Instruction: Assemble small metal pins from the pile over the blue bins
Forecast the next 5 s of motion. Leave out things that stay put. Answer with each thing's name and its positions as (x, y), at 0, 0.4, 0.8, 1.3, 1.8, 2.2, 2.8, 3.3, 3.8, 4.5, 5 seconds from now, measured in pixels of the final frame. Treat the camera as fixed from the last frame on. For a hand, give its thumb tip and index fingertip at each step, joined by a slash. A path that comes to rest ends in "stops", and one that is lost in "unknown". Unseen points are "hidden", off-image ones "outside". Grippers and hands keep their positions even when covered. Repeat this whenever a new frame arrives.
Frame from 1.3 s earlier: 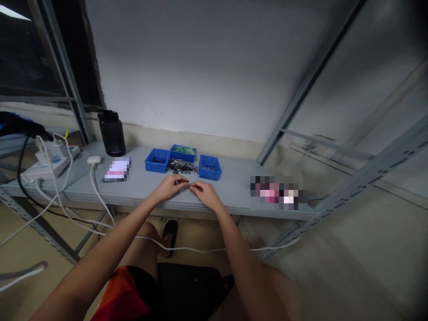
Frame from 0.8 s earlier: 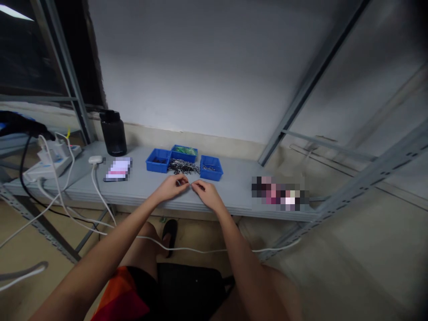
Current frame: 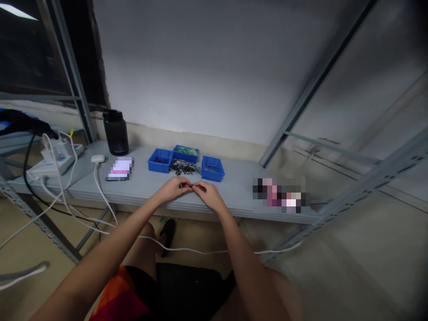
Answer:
small metal pin with black sleeve: (192, 185) (193, 185) (192, 184) (192, 184) (191, 186) (193, 184) (192, 184) (190, 186) (176, 159) hidden hidden
left hand: (193, 189)/(192, 188) (189, 187)/(191, 188) (191, 186)/(192, 185) (189, 186)/(191, 186) (190, 190)/(190, 189) (190, 189)/(191, 189) (188, 186)/(190, 185) (187, 186)/(189, 186) (186, 185)/(186, 188) (178, 172)/(180, 174) (179, 173)/(180, 174)
right hand: (193, 187)/(190, 188) (195, 186)/(193, 185) (194, 187)/(191, 188) (194, 186)/(191, 188) (192, 188)/(190, 189) (194, 186)/(192, 184) (194, 186)/(192, 186) (192, 188)/(190, 190) (178, 159)/(174, 157) (204, 187)/(201, 186) (202, 187)/(199, 185)

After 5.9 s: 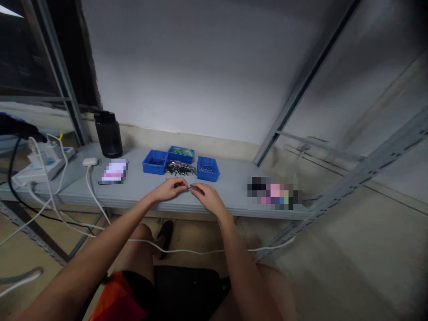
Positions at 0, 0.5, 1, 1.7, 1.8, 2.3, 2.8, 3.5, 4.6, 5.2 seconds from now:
thin black pin: (188, 187) (188, 187) (188, 188) (190, 187) (190, 187) (182, 182) (183, 185) (184, 188) (187, 185) (178, 182)
left hand: (187, 188)/(187, 190) (188, 191)/(188, 191) (188, 190)/(188, 190) (189, 188)/(190, 187) (188, 187)/(190, 187) (183, 181)/(180, 182) (185, 187)/(186, 187) (187, 195)/(188, 194) (185, 187)/(187, 187) (170, 173)/(170, 168)

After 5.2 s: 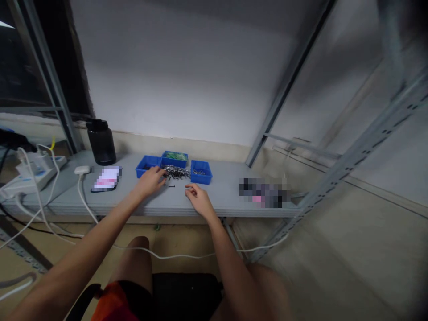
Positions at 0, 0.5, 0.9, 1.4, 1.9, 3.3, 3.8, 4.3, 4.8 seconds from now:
thin black pin: (171, 186) (171, 186) (171, 186) (178, 189) stops
left hand: (164, 177)/(164, 172) (163, 187)/(166, 187) (157, 188)/(156, 186) (175, 189)/(177, 191) (180, 191)/(180, 194) (178, 190)/(179, 191) (178, 189)/(179, 189) (176, 188)/(175, 187) (179, 194)/(180, 194)
right hand: (186, 191)/(184, 188) (186, 192)/(182, 189) (185, 192)/(182, 190) (185, 192)/(182, 190) (183, 192)/(181, 188) (186, 191)/(183, 190) (183, 195)/(180, 193) (184, 195)/(179, 191) (184, 196)/(175, 192)

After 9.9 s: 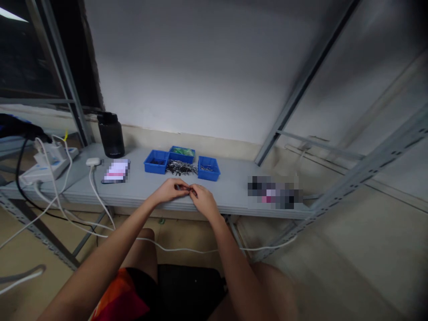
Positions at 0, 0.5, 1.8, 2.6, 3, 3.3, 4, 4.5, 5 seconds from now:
thin black pin: (189, 188) (189, 187) (188, 187) (188, 186) (189, 187) (181, 180) hidden hidden hidden
left hand: (189, 193)/(190, 190) (185, 190)/(188, 191) (185, 188)/(186, 189) (184, 186)/(186, 187) (186, 191)/(187, 191) (179, 179)/(180, 180) (181, 179)/(179, 181) (178, 173)/(178, 174) (179, 174)/(182, 173)
right hand: (190, 192)/(187, 191) (192, 188)/(190, 187) (191, 187)/(189, 188) (191, 189)/(189, 189) (192, 187)/(190, 187) (193, 185)/(191, 183) stops

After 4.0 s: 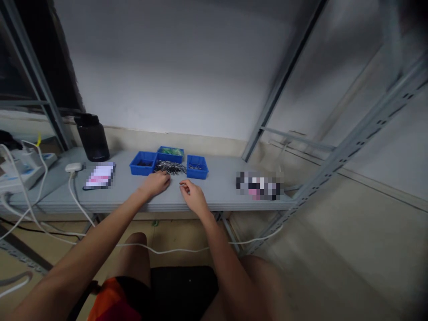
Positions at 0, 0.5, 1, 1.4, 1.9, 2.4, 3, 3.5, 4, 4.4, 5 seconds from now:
thin black pin: hidden hidden (168, 171) (175, 186) stops
left hand: (169, 180)/(167, 182) (166, 174)/(166, 176) (167, 175)/(170, 174) (174, 188)/(171, 188) (176, 188)/(176, 190) stops

